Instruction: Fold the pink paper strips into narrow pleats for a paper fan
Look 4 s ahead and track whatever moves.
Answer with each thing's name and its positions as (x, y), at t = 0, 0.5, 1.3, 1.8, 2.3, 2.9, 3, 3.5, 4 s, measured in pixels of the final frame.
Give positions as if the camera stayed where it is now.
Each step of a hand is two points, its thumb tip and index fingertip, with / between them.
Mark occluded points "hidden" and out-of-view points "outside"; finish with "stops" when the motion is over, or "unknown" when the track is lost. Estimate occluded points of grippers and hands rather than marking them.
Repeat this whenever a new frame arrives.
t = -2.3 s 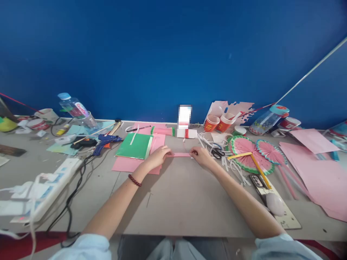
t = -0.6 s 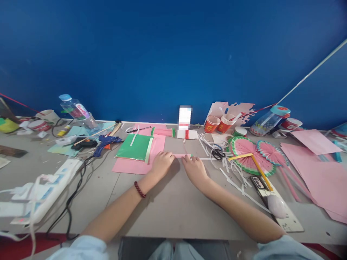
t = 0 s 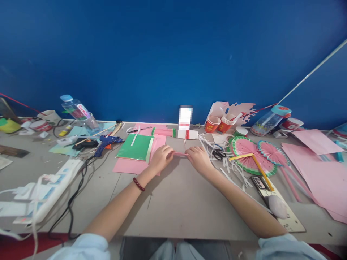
left hand: (173, 153)/(174, 154) (174, 151)/(174, 150) (177, 155)/(178, 154) (177, 154)/(176, 155) (177, 156)/(177, 157) (182, 158)/(181, 162) (181, 158)/(182, 161) (179, 156)/(182, 154) (176, 155)/(180, 154)
right hand: (188, 155)/(187, 155) (192, 153)/(190, 156) (191, 157)/(191, 159) (193, 148)/(195, 154) (194, 152)/(195, 155) (191, 153)/(190, 155) (189, 154)/(189, 154) (192, 150)/(194, 153) (196, 148)/(197, 150)

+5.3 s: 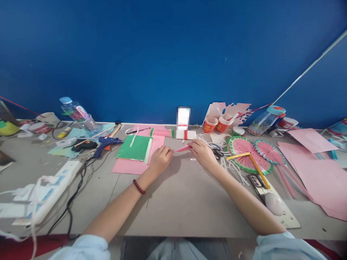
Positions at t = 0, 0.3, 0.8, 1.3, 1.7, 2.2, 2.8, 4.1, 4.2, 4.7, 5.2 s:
pleated pink paper strip with green ends: (182, 149) (180, 150) (180, 153) (178, 153) (179, 153) (180, 151) (180, 152) (178, 161) (176, 164) stops
left hand: (170, 153)/(173, 153) (169, 154)/(173, 152) (167, 157)/(170, 159) (165, 154)/(171, 154) (165, 153)/(171, 154) (166, 152)/(171, 154) (172, 154)/(173, 155) (179, 159)/(180, 161) (181, 159)/(181, 164) (183, 157)/(184, 163) (183, 158)/(185, 162)
right hand: (191, 148)/(187, 146) (189, 149)/(187, 151) (189, 154)/(189, 156) (189, 151)/(186, 153) (189, 150)/(188, 151) (189, 150)/(188, 151) (191, 151)/(187, 153) (191, 149)/(187, 152) (189, 151)/(185, 155) (185, 152)/(182, 151) (181, 156)/(183, 159)

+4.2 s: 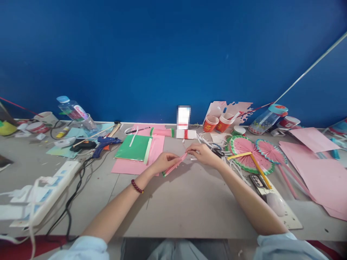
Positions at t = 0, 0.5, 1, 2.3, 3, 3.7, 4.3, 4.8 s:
pleated pink paper strip with green ends: (176, 164) (175, 165) (175, 165) (178, 160) (182, 155) (184, 154) stops
right hand: (189, 151)/(185, 154) (185, 151)/(182, 151) (181, 156)/(183, 158) (182, 158)/(182, 157) (185, 151)/(187, 153) (184, 152)/(185, 154) stops

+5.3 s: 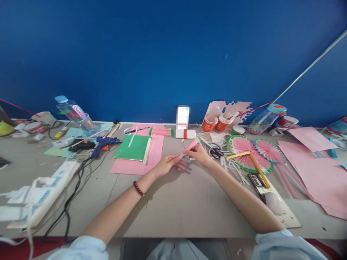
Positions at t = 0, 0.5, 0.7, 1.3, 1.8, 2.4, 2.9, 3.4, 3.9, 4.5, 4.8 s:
pleated pink paper strip with green ends: (185, 152) (184, 154) (183, 154) (188, 169) (190, 167) (190, 163) (185, 158) (182, 157) (181, 156) stops
left hand: (181, 157)/(186, 158) (182, 162)/(182, 167) (182, 159)/(179, 169) (181, 158)/(181, 157) (178, 154)/(179, 158) (177, 152)/(178, 157) (177, 153)/(178, 155) (175, 150)/(176, 153) (176, 152)/(177, 154) (173, 151)/(175, 153) (176, 152)/(175, 152)
right hand: (183, 152)/(184, 154) (182, 157)/(183, 160) (181, 156)/(181, 158) (183, 153)/(183, 158) (179, 158)/(179, 162) (179, 155)/(182, 157) (180, 154)/(180, 153) (179, 155)/(179, 156) (180, 155)/(175, 152) (178, 157)/(174, 150) (178, 155)/(180, 158)

